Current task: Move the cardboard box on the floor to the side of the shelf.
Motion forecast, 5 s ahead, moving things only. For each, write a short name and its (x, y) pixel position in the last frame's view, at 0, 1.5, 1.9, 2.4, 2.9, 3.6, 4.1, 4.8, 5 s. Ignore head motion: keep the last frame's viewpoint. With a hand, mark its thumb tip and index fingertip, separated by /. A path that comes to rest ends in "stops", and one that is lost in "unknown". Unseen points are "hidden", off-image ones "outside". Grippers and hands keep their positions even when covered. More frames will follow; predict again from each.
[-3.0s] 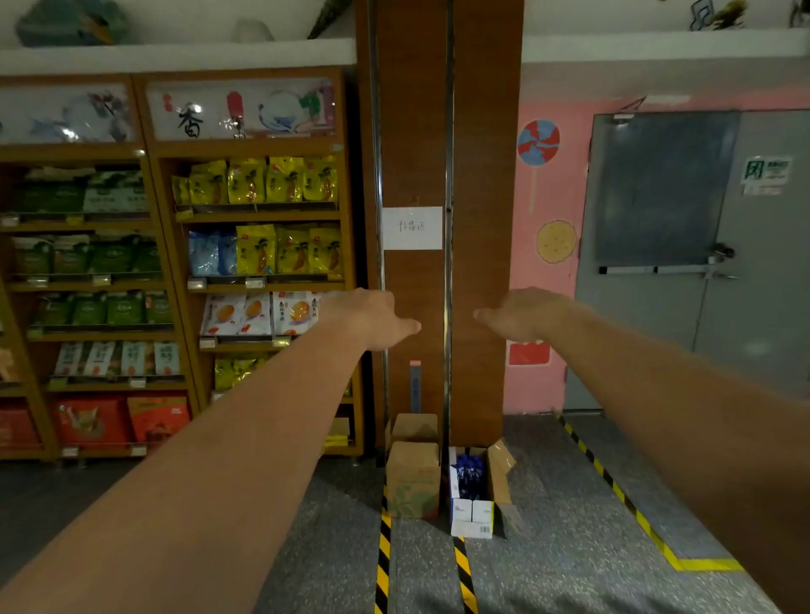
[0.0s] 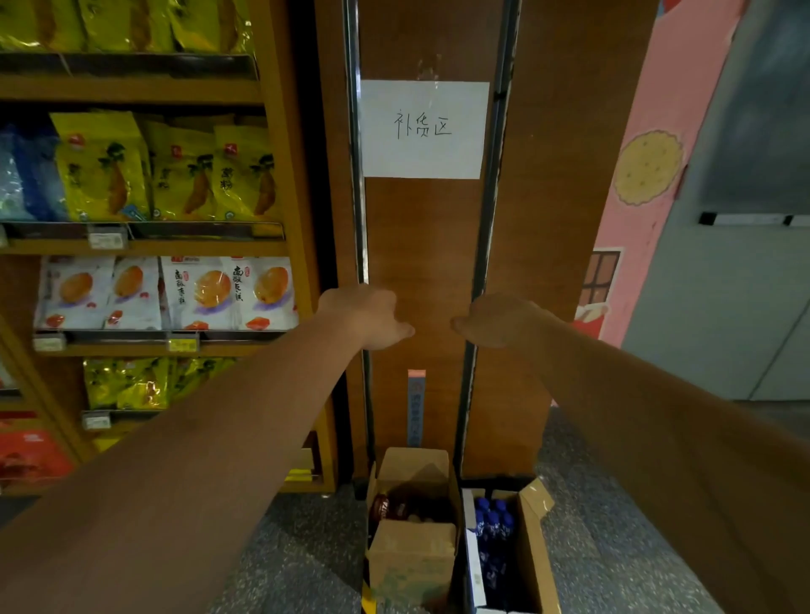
brown cardboard box of coffee bottles: (413, 532) (413, 532) (413, 532) (413, 532) (413, 532) (421, 535) (412, 544) (325, 586) (282, 599)
left hand: (416, 324)/(386, 315) (449, 300)/(429, 293) (424, 315)/(410, 313) (410, 368)/(400, 371) (395, 450)/(388, 444) (377, 503)/(365, 510) (354, 525)/(350, 537) outside outside
right hand: (452, 314)/(472, 310) (468, 298)/(478, 302) (440, 318)/(454, 322) (432, 376)/(441, 382) (440, 453)/(450, 456) (455, 495)/(466, 501) (448, 497)/(457, 501) (349, 498)/(356, 499) (301, 509)/(308, 509)

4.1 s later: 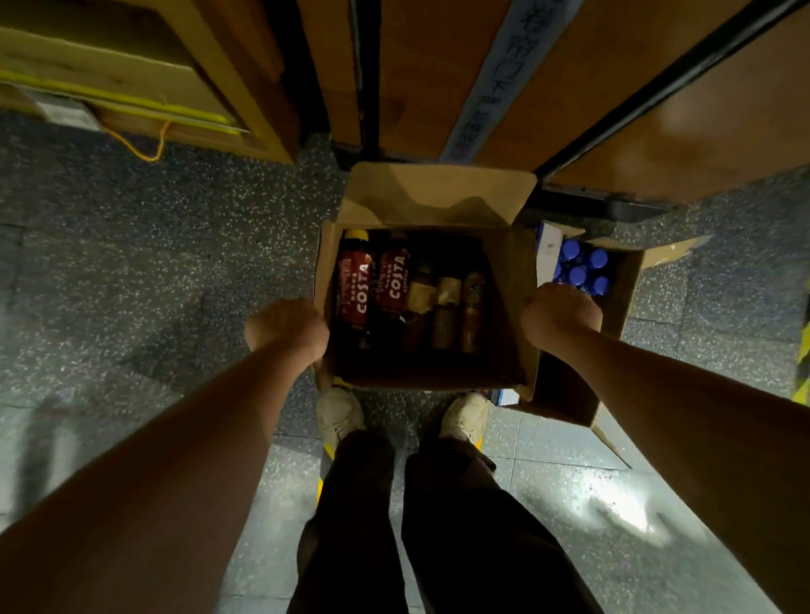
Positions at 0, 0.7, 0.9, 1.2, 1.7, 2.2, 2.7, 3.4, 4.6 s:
brown cardboard box of coffee bottles: (427, 301) (184, 433) (45, 485) outside outside outside outside outside outside
left hand: (310, 313)/(300, 331) (64, 562)/(80, 558) outside outside outside outside outside outside outside
right hand: (537, 299)/(549, 305) (276, 316)/(300, 309) (114, 345)/(147, 337) outside outside outside outside outside unknown

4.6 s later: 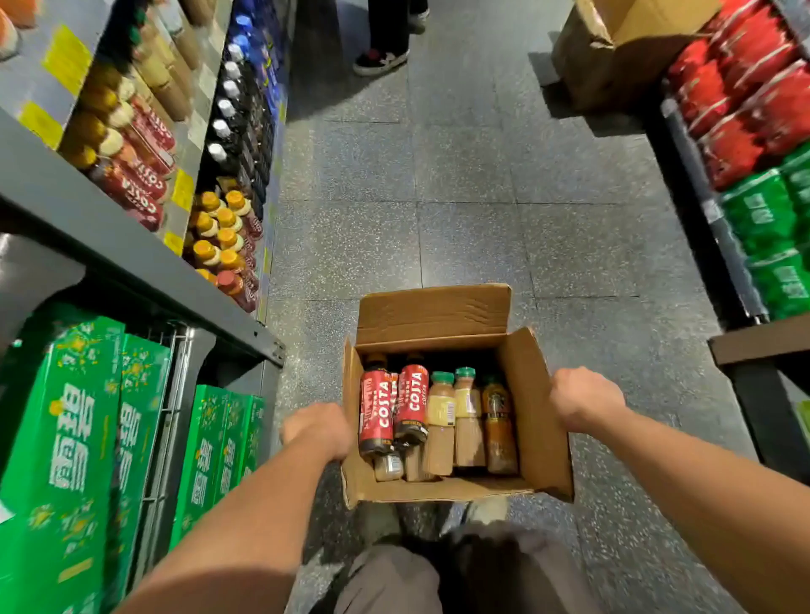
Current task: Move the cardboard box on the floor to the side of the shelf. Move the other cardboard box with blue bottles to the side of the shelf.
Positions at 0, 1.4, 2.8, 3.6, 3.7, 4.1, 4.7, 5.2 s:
brown cardboard box of coffee bottles: (449, 415) (324, 216) (318, 219) (318, 219) (318, 219) hidden hidden hidden
left hand: (337, 433)/(336, 427) (324, 270)/(325, 287) (200, 166)/(190, 185) (156, 287)/(119, 360) (199, 458)/(138, 555) unknown
right hand: (570, 393)/(561, 391) (330, 163)/(332, 162) (223, 98)/(220, 102) (113, 164)/(61, 189) (135, 286)/(63, 313) unknown

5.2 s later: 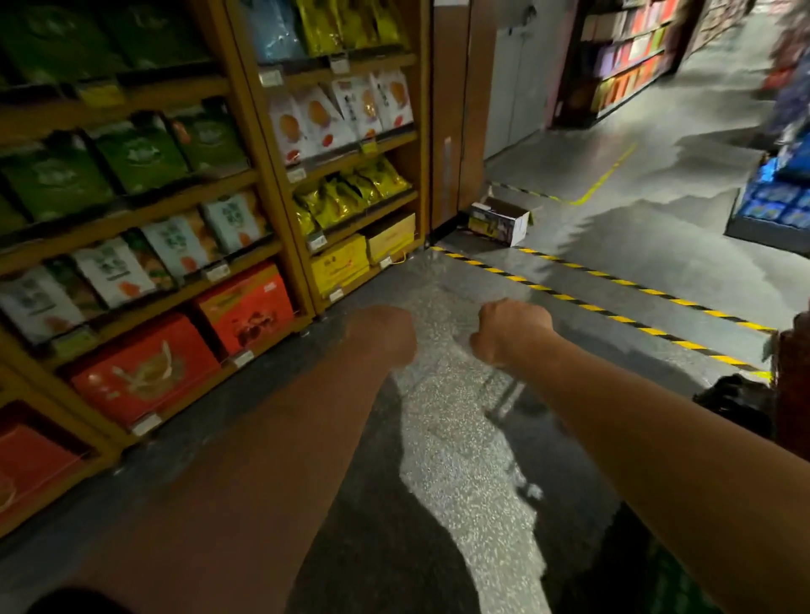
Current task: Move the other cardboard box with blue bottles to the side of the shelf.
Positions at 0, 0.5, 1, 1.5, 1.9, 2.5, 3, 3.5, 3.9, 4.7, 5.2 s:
left hand: (407, 338)/(399, 329) (466, 224)/(462, 221) (478, 164)/(474, 165) (502, 135)/(497, 135) (522, 122)/(517, 124) (515, 114)/(511, 116) (518, 123)/(512, 125) (503, 159)/(500, 163) (497, 197)/(492, 202) (492, 221)/(493, 222) (491, 213)/(492, 215)
right hand: (478, 329)/(485, 319) (509, 216)/(514, 216) (504, 166)/(507, 169) (522, 134)/(525, 137) (541, 118)/(543, 120) (533, 111)/(535, 114) (529, 118)/(529, 121) (515, 153)/(517, 156) (510, 189)/(512, 191) (511, 210)/(515, 211) (509, 199)/(512, 201)

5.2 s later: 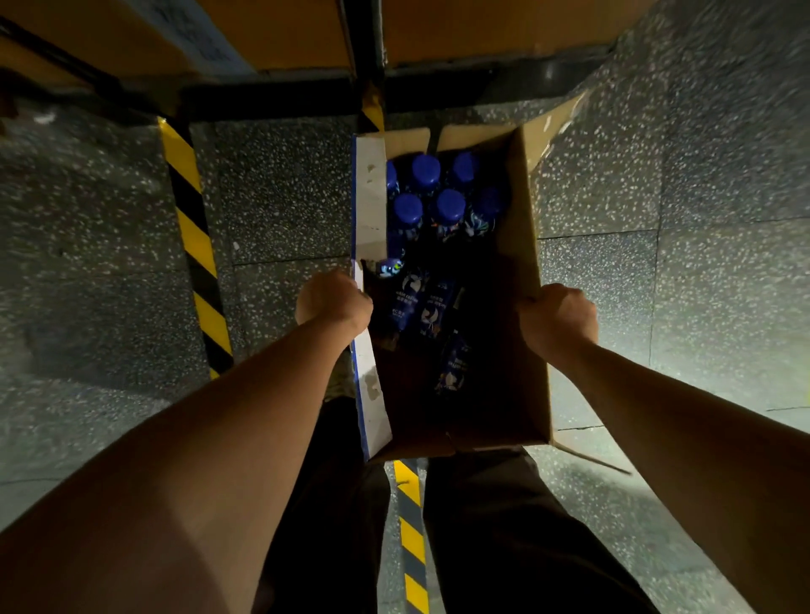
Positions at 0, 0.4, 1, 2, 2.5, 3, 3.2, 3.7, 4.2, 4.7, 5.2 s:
white and blue cardboard box of blue bottles: (449, 297) (403, 363) outside hidden hidden hidden hidden hidden outside outside outside
left hand: (360, 287)/(350, 305) (280, 401)/(270, 406) outside unknown
right hand: (533, 298)/(538, 306) (494, 324)/(508, 328) outside unknown

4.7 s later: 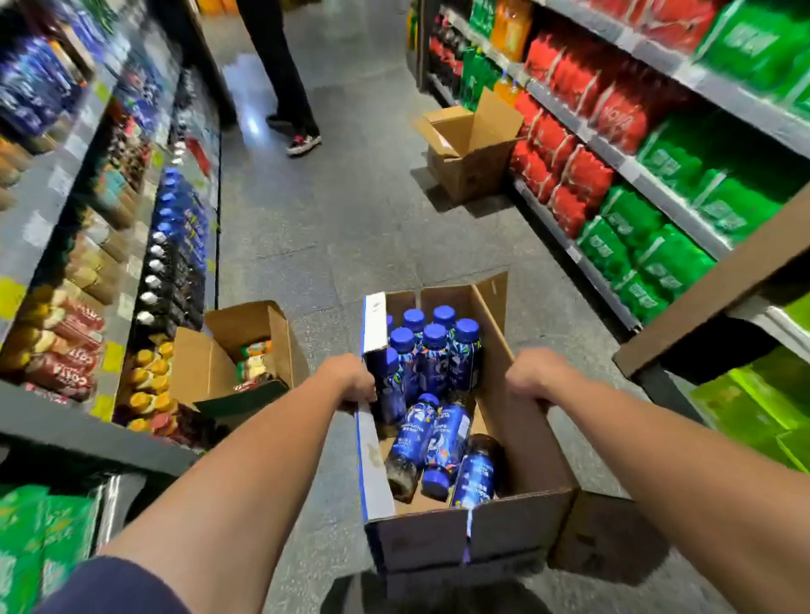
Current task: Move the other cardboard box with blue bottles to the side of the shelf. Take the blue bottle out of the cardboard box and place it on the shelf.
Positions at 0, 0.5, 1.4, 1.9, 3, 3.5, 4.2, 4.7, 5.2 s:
white and blue cardboard box of blue bottles: (453, 433) (400, 266) (289, 191) (266, 248) (281, 311) stops
blue coffee bottle with blue cap: (445, 446) (445, 446) (445, 446) (445, 446) (445, 446) (445, 446) (292, 322) (292, 317) (256, 291)
dark coffee bottle with blue label: (476, 475) (476, 475) (476, 475) (476, 475) (476, 475) (476, 475) (311, 312) (310, 307) (272, 280)
left hand: (374, 400)/(364, 405) (331, 248)/(320, 256) (246, 213)/(247, 227) (249, 274)/(256, 283) (280, 321)/(286, 330) (292, 310)/(287, 317) (301, 315)/(302, 327) (298, 311)/(297, 325) (261, 287)/(261, 298)
right hand: (518, 375)/(518, 378) (430, 204)/(433, 211) (283, 148)/(285, 158) (253, 219)/(258, 222) (278, 287)/(285, 283) (305, 300)/(307, 297) (319, 317)/(314, 316) (319, 309)/(312, 308) (284, 282)/(279, 280)

